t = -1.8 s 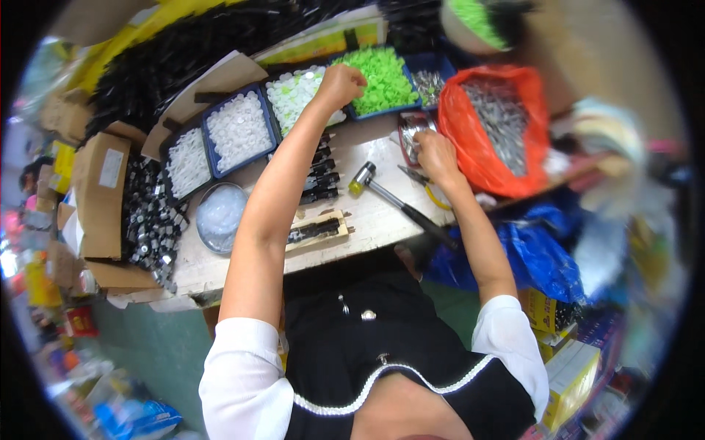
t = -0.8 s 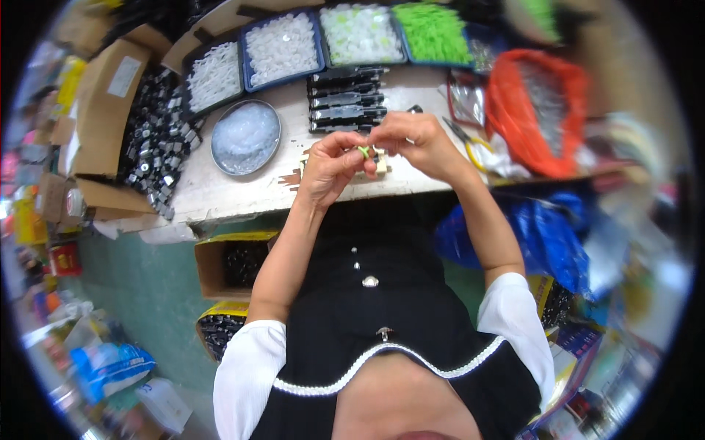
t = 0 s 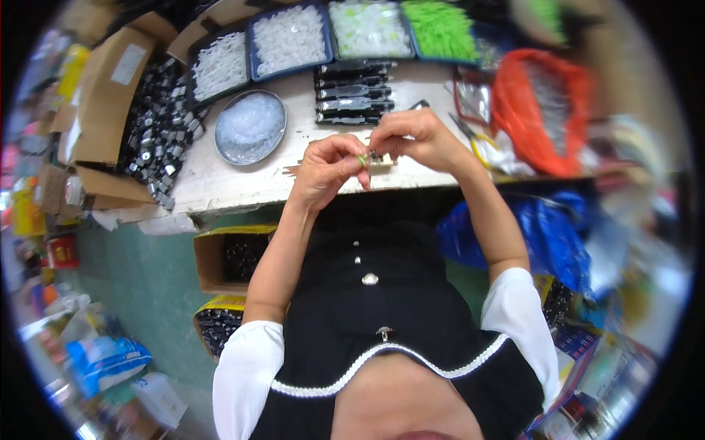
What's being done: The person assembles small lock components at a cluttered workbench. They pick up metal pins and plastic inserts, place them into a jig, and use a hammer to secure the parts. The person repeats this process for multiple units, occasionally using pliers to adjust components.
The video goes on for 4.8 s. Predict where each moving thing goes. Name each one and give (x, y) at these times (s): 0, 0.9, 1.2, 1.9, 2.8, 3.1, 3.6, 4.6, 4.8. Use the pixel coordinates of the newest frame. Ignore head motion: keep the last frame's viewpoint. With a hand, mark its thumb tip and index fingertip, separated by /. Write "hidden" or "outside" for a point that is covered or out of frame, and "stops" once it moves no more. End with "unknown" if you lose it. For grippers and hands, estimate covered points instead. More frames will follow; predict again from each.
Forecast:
small green plastic insert: (362, 159) (370, 153) (364, 142) (352, 152) stops
thin white plastic insert: hidden hidden hidden hidden hidden hidden hidden (252, 123) (270, 108)
left hand: (357, 162)/(360, 155) (364, 160)/(364, 137) (355, 151)/(355, 128) (335, 161)/(333, 151) (345, 158)/(344, 151) (349, 158)/(348, 151) (235, 78)/(226, 70) (264, 120)/(260, 113) (274, 112)/(272, 106)
right hand: (382, 152)/(374, 145) (378, 142)/(367, 128) (381, 142)/(377, 131) (361, 152)/(362, 149) (374, 135)/(374, 132) (456, 103)/(454, 97) (550, 117)/(557, 105) stops

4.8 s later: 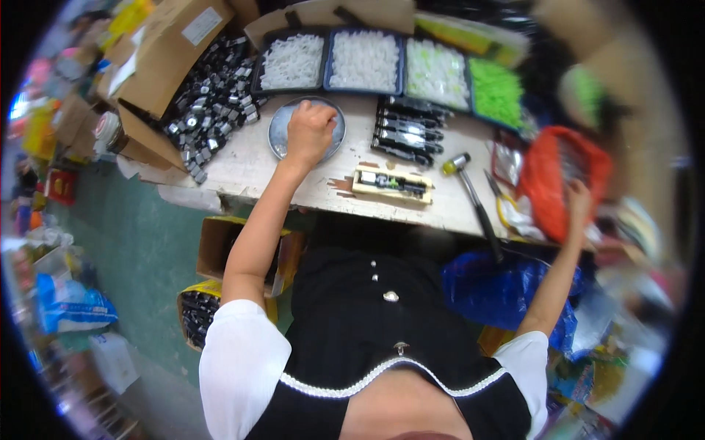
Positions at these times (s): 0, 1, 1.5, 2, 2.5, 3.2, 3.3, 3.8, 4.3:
thin white plastic insert: (331, 119) (370, 152) (382, 159) (386, 170) hidden hidden hidden hidden hidden
long metal spring: hidden (404, 164) (402, 166) (396, 172) (421, 180) (410, 184) stops
left hand: (333, 124)/(333, 118) (361, 149)/(363, 142) (376, 155)/(378, 151) (379, 163)/(384, 162) (384, 175)/(381, 161) (387, 188)/(388, 170) stops
right hand: (567, 187)/(571, 180) (421, 168)/(422, 162) (417, 171)/(420, 164) (413, 183)/(411, 172) (432, 188)/(433, 177) (424, 190)/(423, 179) stops

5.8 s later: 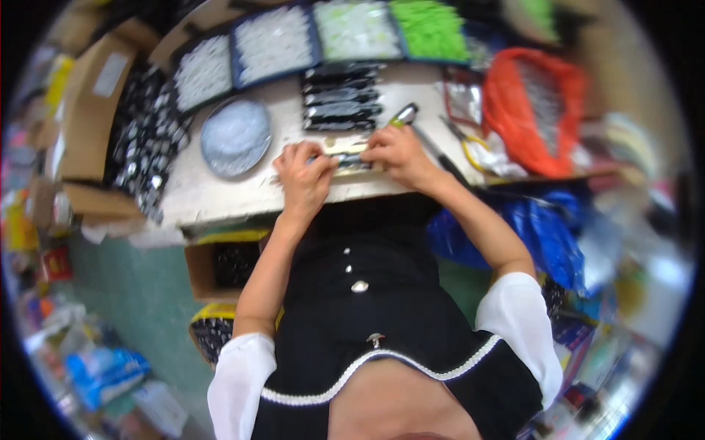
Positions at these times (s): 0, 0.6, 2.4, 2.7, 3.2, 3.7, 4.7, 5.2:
hammer with yellow tip and black handle: (442, 158) (442, 158) (442, 158) (442, 158) (444, 156) (435, 165) (416, 172) (384, 153)
left hand: (333, 166)/(332, 164) (330, 173)/(330, 171) (313, 172)/(320, 152) (309, 173)/(316, 157) (308, 174)/(318, 154) (304, 170)/(336, 159) (308, 164)/(328, 138) (310, 169)/(294, 127)
right hand: (381, 161)/(365, 159) (458, 23)/(456, 19) (404, 125)/(401, 123) (411, 131)/(410, 128) (426, 144)/(426, 131) (412, 150)/(413, 140) (386, 160)/(393, 159) (349, 144)/(349, 142)

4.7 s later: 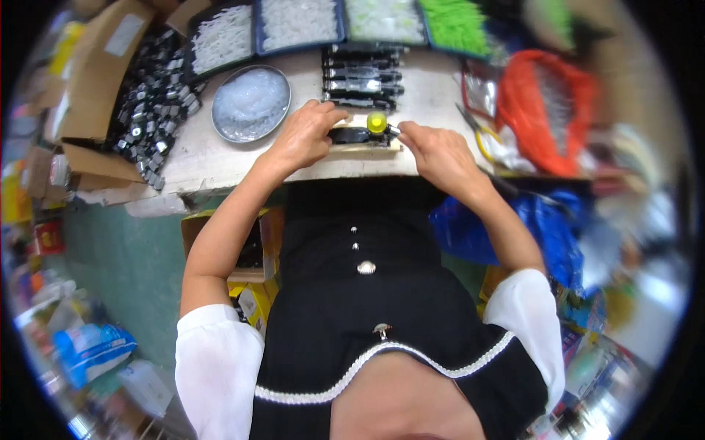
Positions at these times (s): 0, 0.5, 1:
hammer with yellow tip and black handle: (436, 152) (405, 130) (395, 148)
left hand: (325, 136)/(348, 111) (326, 140)/(316, 95) (308, 156)/(290, 115)
right hand: (406, 137)/(413, 138) (370, 118)/(369, 117) (354, 142)/(355, 132)

